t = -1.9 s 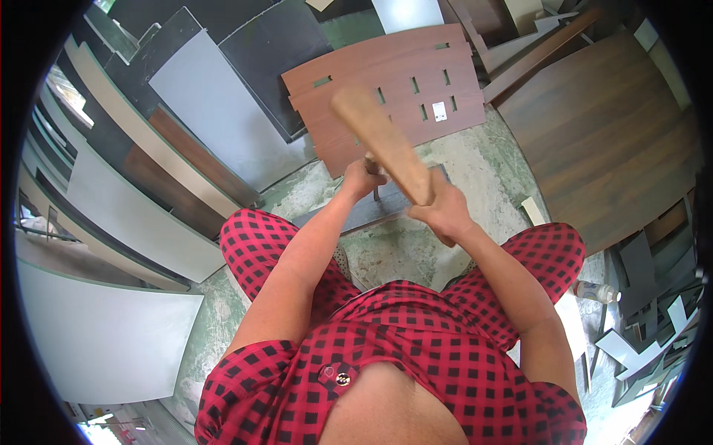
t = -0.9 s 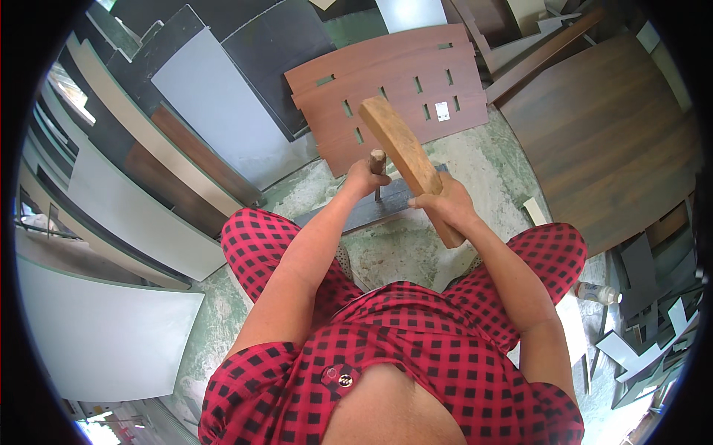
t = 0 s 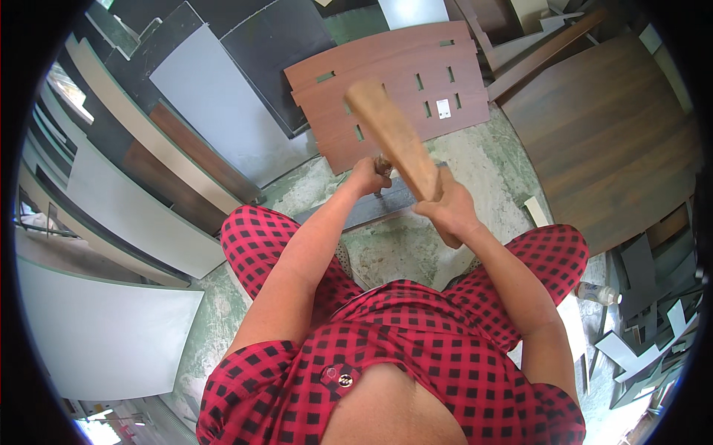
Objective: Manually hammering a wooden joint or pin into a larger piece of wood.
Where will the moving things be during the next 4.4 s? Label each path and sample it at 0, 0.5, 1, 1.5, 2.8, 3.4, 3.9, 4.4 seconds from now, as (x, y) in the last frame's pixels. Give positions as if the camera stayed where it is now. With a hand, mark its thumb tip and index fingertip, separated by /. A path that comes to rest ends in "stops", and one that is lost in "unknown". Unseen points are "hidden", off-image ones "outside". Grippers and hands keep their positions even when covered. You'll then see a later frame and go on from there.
long wooden block mallet: (404, 151) (399, 167) (408, 149) (401, 167) (411, 157) (388, 149) (397, 162) (408, 133)
wooden-handled chisel: (381, 174) (381, 190) (384, 176) hidden (379, 172) (376, 179) (377, 184) (381, 173)
left hand: (386, 186)/(383, 176) (389, 185)/(387, 173) (388, 188)/(383, 179) (391, 189)/(390, 179) (385, 179)/(381, 170) (386, 173)/(381, 159) (387, 175)/(383, 164) (387, 183)/(381, 174)
right hand: (418, 204)/(436, 179) (417, 213)/(433, 186) (419, 206)/(436, 179) (421, 221)/(436, 194) (421, 210)/(439, 184) (414, 215)/(430, 182) (414, 215)/(433, 188) (416, 199)/(437, 171)

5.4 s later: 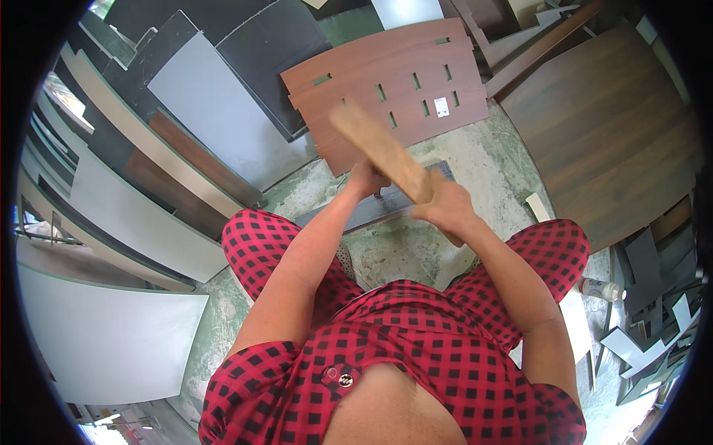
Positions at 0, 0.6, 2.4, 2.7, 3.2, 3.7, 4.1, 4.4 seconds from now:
long wooden block mallet: (393, 162) (388, 172) hidden hidden hidden (463, 193) stops
wooden-handled chisel: (378, 190) hidden (312, 145) (296, 149) (310, 153) (308, 173) (311, 174) (306, 178)
left hand: (386, 181)/(381, 170) (392, 184)/(386, 165) (320, 160)/(317, 142) (310, 167)/(303, 149) (318, 169)/(317, 151) (322, 186)/(310, 167) (324, 190)/(315, 170) (320, 194)/(310, 173)
right hand: (411, 210)/(429, 178) (416, 217)/(430, 185) outside/(260, 421) (286, 384)/(277, 357) (296, 338)/(294, 316) (351, 120)/(349, 128) (370, 111)/(366, 115) (378, 109)/(366, 116)

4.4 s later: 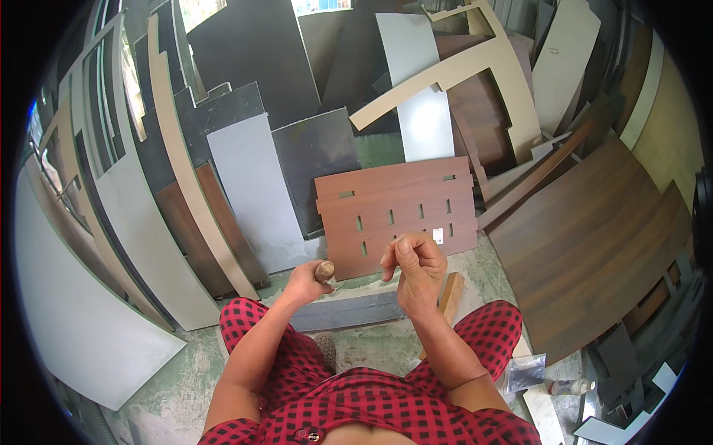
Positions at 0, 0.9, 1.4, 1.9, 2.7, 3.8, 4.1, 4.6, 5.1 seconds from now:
wooden-handled chisel: (323, 275) (323, 277) (323, 277) (321, 279) (318, 280) (316, 262) (331, 253) (357, 255) (378, 260)
left hand: (332, 291)/(327, 271) (332, 293)/(328, 271) (331, 294)/(328, 272) (329, 296)/(324, 275) (327, 295)/(322, 277) (332, 266)/(325, 258) (349, 255)/(344, 247) (376, 261)/(374, 252) (395, 268)/(393, 259)
right hand: (404, 243)/(394, 244) (406, 248)/(394, 248) (397, 251)/(388, 249) (386, 256)/(386, 244) (367, 258)/(377, 238) (367, 249)/(378, 230) (371, 254)/(379, 241) (385, 259)/(392, 248) (401, 264)/(404, 256)

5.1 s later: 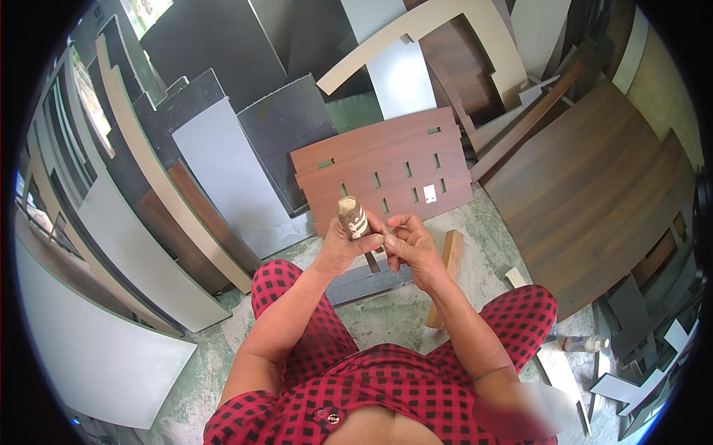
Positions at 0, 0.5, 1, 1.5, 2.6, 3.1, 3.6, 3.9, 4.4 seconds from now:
long wooden block mallet: (448, 274) (448, 274) (448, 274) (448, 274) (448, 274) (446, 277) (445, 277) (439, 263) (379, 222)
wooden-handled chisel: (360, 233) (363, 239) (362, 240) (358, 240) (357, 231) (361, 244) (368, 246) (372, 248) (381, 245)
left hand: (380, 239)/(377, 229) (380, 248)/(381, 236) (376, 242)/(380, 239) (372, 243)/(375, 239) (373, 222)/(362, 232) (373, 246)/(361, 244) (377, 252)/(367, 246) (380, 256)/(370, 247) (388, 259)/(383, 246)
right hand: (386, 235)/(390, 224) (381, 243)/(387, 235) (376, 241)/(382, 237) (374, 244)/(384, 236) (426, 233)/(429, 222) (429, 305)/(455, 295) (434, 307)/(449, 300) (438, 276)/(441, 278) (422, 274)/(435, 248)

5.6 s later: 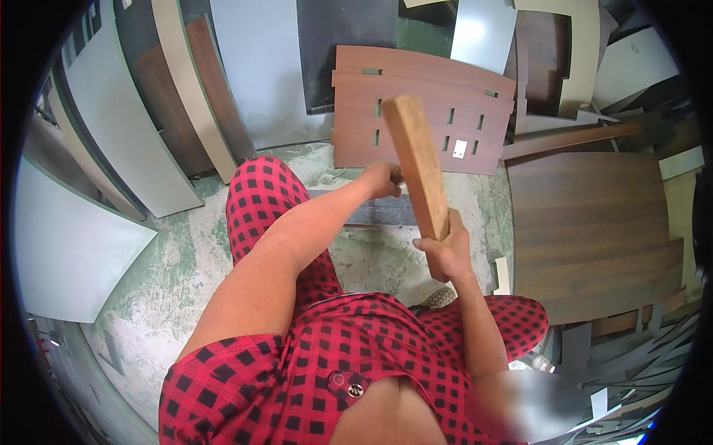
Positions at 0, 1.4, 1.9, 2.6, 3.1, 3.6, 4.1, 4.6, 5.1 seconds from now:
long wooden block mallet: (423, 178) (433, 177) (426, 172) (419, 186) (411, 190) (405, 190) (421, 168) (422, 165) (426, 177)
wooden-handled chisel: (393, 178) (388, 179) (386, 179) (380, 176) (377, 187) (373, 189) (378, 177) stops
left hand: (397, 194)/(397, 181) (393, 195)/(387, 184) (392, 194)/(389, 183) (389, 186)/(380, 178) (392, 187)/(385, 176) (391, 188)/(384, 173) (390, 185)/(383, 172) (390, 184)/(383, 173) (387, 192)/(382, 180)

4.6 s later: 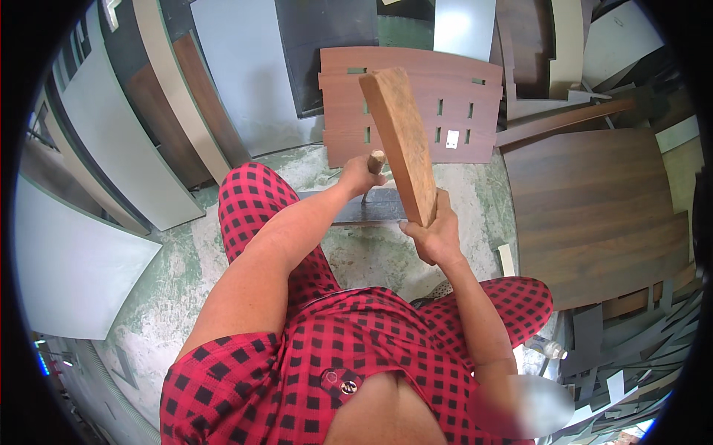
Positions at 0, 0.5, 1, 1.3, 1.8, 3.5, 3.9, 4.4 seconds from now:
long wooden block mallet: (409, 156) (415, 168) (406, 163) (413, 165) (401, 180) (398, 181) (397, 183) (406, 173)
wooden-handled chisel: (372, 172) (375, 173) (379, 179) (383, 180) (370, 193) (366, 193) (364, 196) (373, 177)
left hand: (383, 179)/(376, 169) (381, 187)/(375, 176) (382, 195)/(382, 182) (379, 197)/(380, 185) (380, 198)/(382, 185) (381, 191)/(380, 180) (381, 188)/(377, 179) (379, 188)/(375, 177)
right hand: (402, 225)/(425, 197) (408, 224)/(430, 204) (407, 225)/(430, 198) (407, 230)/(430, 198) (407, 236)/(428, 211) stops

